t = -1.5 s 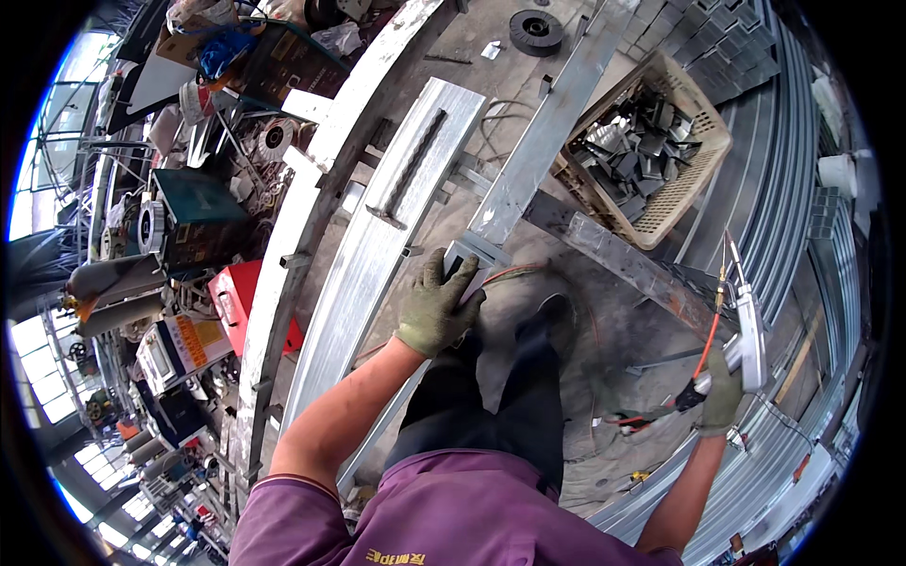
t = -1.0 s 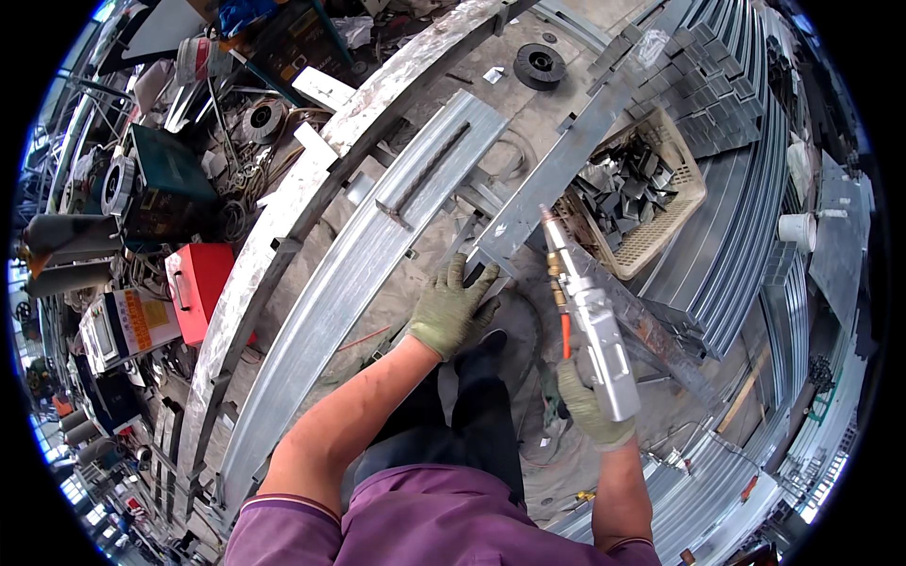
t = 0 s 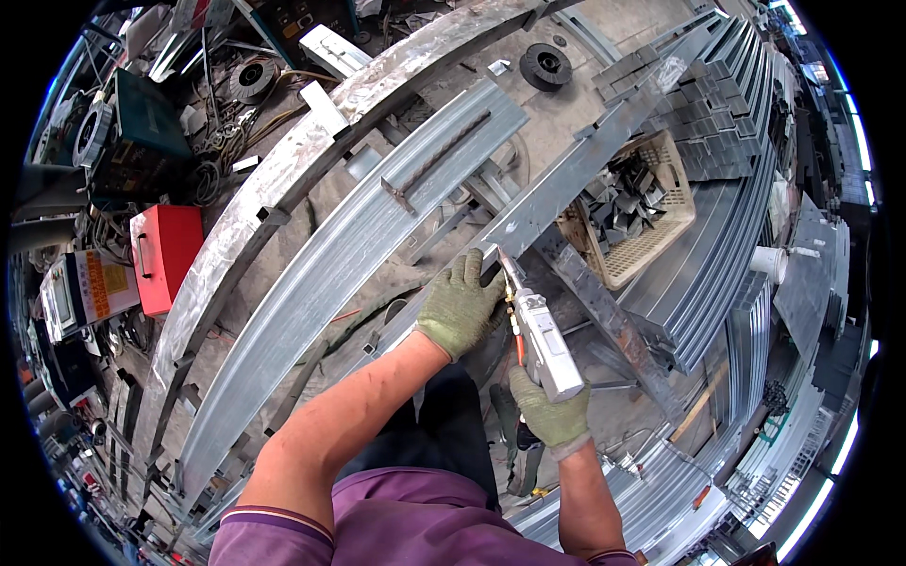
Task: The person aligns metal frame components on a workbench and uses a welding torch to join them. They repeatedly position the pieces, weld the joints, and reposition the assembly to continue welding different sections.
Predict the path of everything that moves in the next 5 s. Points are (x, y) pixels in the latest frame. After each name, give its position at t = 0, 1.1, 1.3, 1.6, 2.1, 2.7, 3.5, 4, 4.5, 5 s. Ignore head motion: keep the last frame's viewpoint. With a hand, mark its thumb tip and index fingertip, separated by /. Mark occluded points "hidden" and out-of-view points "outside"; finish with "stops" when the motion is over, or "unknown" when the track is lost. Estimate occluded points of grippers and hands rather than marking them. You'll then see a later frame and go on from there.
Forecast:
silver handheld welding torch: (539, 334) (539, 330) (540, 331) (543, 332) (549, 333) (553, 335) (597, 339) (602, 330) (596, 329) (562, 331)
left hand: (501, 310)/(502, 271) (499, 303)/(501, 269) (499, 304)/(501, 270) (498, 304)/(501, 269) (498, 302)/(503, 270) (499, 298)/(503, 272) (505, 309)/(511, 263) (457, 357)/(449, 324) (416, 356)/(405, 342) (422, 356)/(414, 338)
right hand: (516, 371)/(524, 367) (514, 368)/(525, 362) (515, 369)/(525, 364) (517, 371)/(526, 364) (523, 374)/(532, 365) (530, 375)/(541, 363) (564, 383)/(573, 370) (580, 363)/(587, 353) (587, 359)/(592, 350) (562, 360)/(569, 350)

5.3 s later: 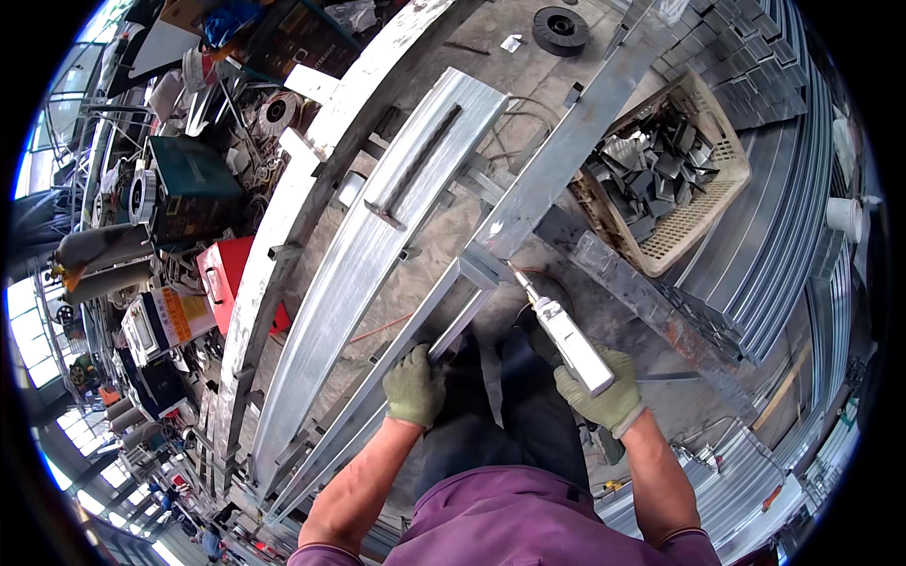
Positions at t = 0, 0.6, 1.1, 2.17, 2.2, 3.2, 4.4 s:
silver handheld welding torch: (565, 337) (554, 345) (582, 346) (577, 358) (576, 358) (866, 316) (596, 250)
left hand: (437, 367)/(426, 347) (441, 362)/(430, 342) (444, 352)/(427, 347) (454, 344)/(436, 335) (455, 344)/(437, 335) (465, 338)/(451, 334) (467, 327)/(458, 327)
right hand: (560, 372)/(569, 361) (552, 377)/(564, 364) (574, 378)/(585, 367) (567, 392)/(575, 381) (567, 393)/(575, 382) (811, 370)/(825, 330) (637, 298)/(614, 271)

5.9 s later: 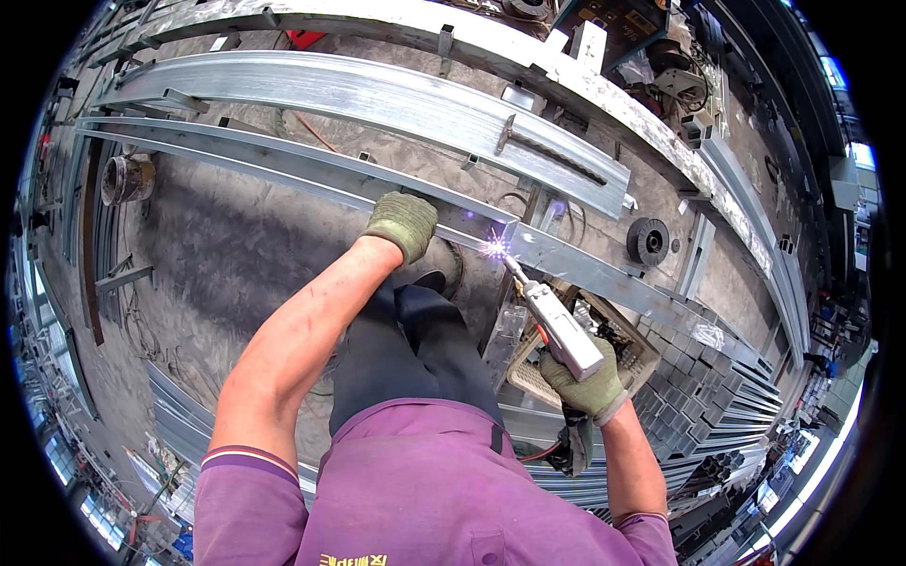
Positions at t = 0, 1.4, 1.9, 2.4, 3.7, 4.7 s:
silver handheld welding torch: (556, 323) (557, 330) (556, 335) (548, 350) (534, 342) (531, 360)
right hand: (544, 366)/(548, 341) (546, 373)/(549, 347) (544, 376)/(549, 354) (531, 384)/(537, 365) (515, 378)/(525, 358) (511, 389)/(520, 378)

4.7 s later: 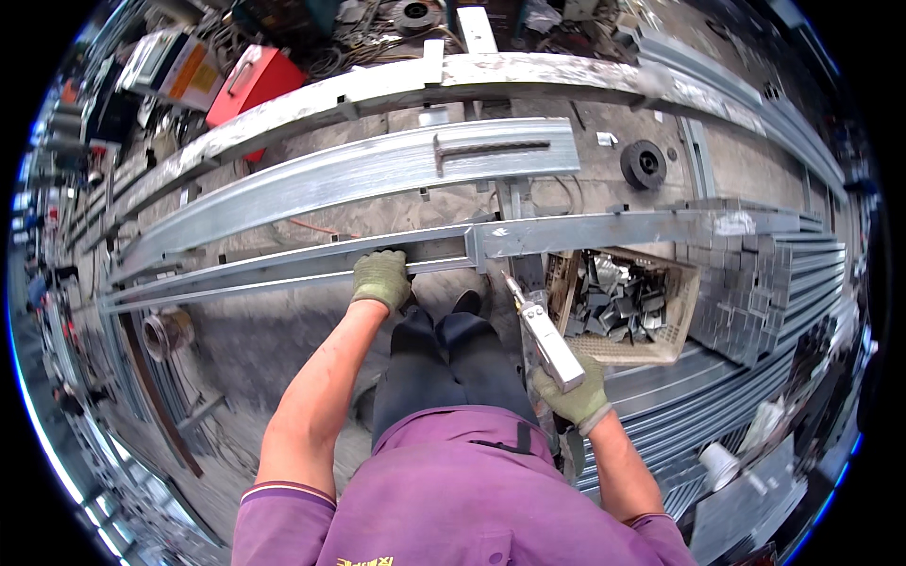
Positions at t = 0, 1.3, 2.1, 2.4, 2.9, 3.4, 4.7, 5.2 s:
silver handheld welding torch: (546, 340) (527, 361) (367, 290) (326, 281) (218, 284) (128, 264) (159, 227) (146, 231)
left hand: (405, 276)/(399, 267) (361, 277)/(358, 271) (319, 439)/(321, 442) (383, 453)/(383, 449) (297, 430)/(306, 430) (235, 426)/(241, 425) (126, 340)/(130, 340) (124, 279)/(117, 264)
right hand: (538, 373)/(545, 359) (520, 383)/(530, 377) (396, 313)/(406, 306) (365, 305)/(368, 295) (252, 304)/(247, 290) (147, 282)/(147, 266) (169, 243)/(176, 228) (150, 246)/(153, 226)

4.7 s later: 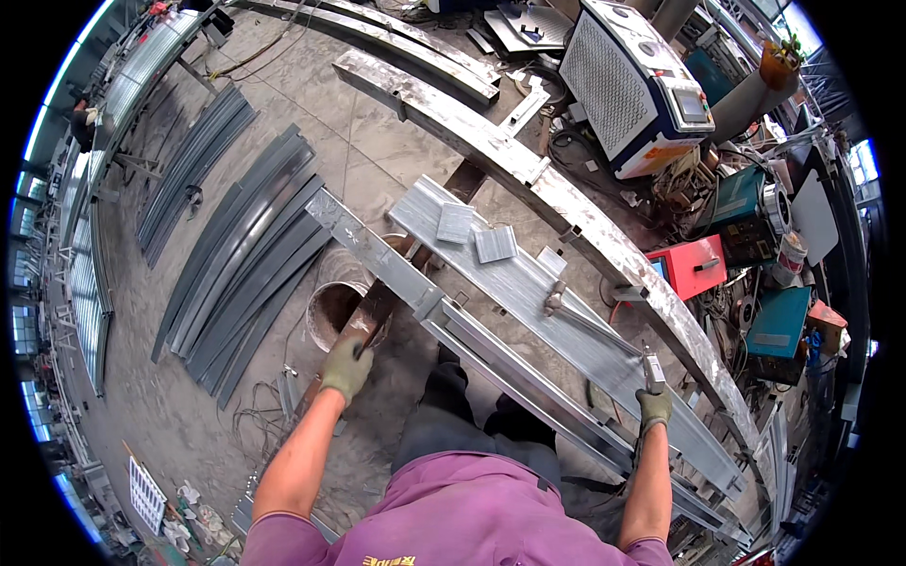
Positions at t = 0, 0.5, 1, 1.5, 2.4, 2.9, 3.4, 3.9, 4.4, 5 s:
ball-peen hammer with metal handle: (583, 321) (583, 321) (583, 321) (583, 321) (583, 321) (582, 321) (548, 296) (470, 315) (474, 329) (505, 325)
small square galvanized plate: (454, 222) (454, 222) (445, 228) (432, 305) (433, 317) (431, 314) (436, 313) (444, 313) stops
left hand: (371, 354)/(364, 346) (453, 265)/(453, 221) (451, 253)/(440, 215) (431, 321)/(431, 307) (441, 325)/(433, 309) (438, 322)/(427, 312) (442, 318)/(429, 309) (453, 323)/(437, 310) stops
right hand: (638, 392)/(651, 385) (655, 401)/(678, 396) (611, 389)/(622, 376) (556, 369)/(561, 358) (539, 365)/(549, 352) (575, 325)/(582, 317) (545, 305)/(550, 302) (471, 324)/(481, 317) (476, 338)/(487, 332) (506, 334)/(514, 335)

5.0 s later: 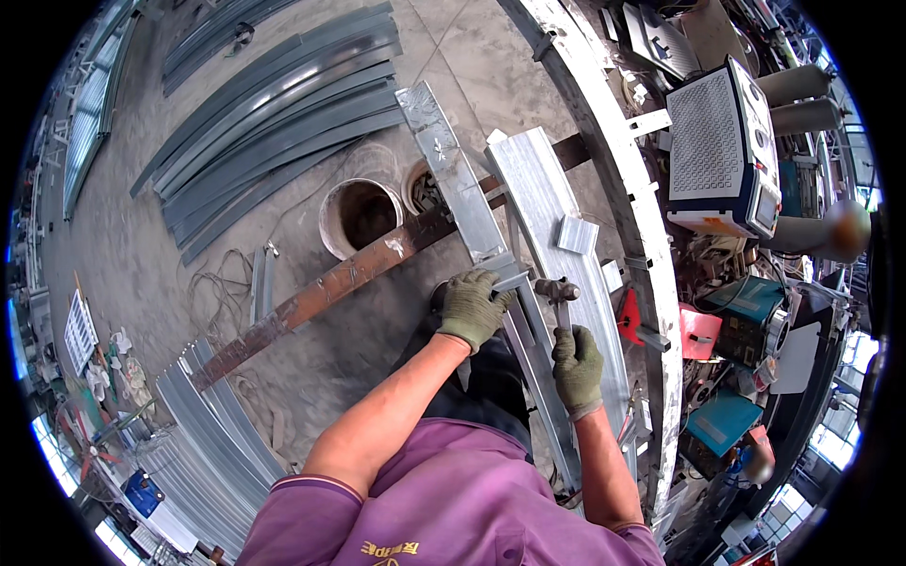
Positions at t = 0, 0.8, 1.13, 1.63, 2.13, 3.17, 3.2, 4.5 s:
ball-peen hammer with metal handle: (565, 324) (532, 315) (559, 315) (561, 347) (560, 350) (542, 362) (542, 362) (592, 328)
small square galvanized plate: (510, 282) (507, 281) (504, 278) (504, 278) (503, 276) (501, 273) (501, 273) (493, 271)
left hand: (512, 296)/(495, 276) (515, 299)/(494, 276) (486, 316)/(479, 278) (490, 309)/(481, 274) (495, 282)/(494, 270) (500, 293)/(494, 264) (500, 293)/(495, 264) (491, 291)/(485, 262)
right hand: (560, 333)/(563, 335) (534, 316)/(542, 314) (553, 324)/(557, 321) (555, 351)/(554, 357) (549, 358)/(550, 361) (532, 368)/(541, 360) (532, 367)/(540, 360) (583, 333)/(590, 327)

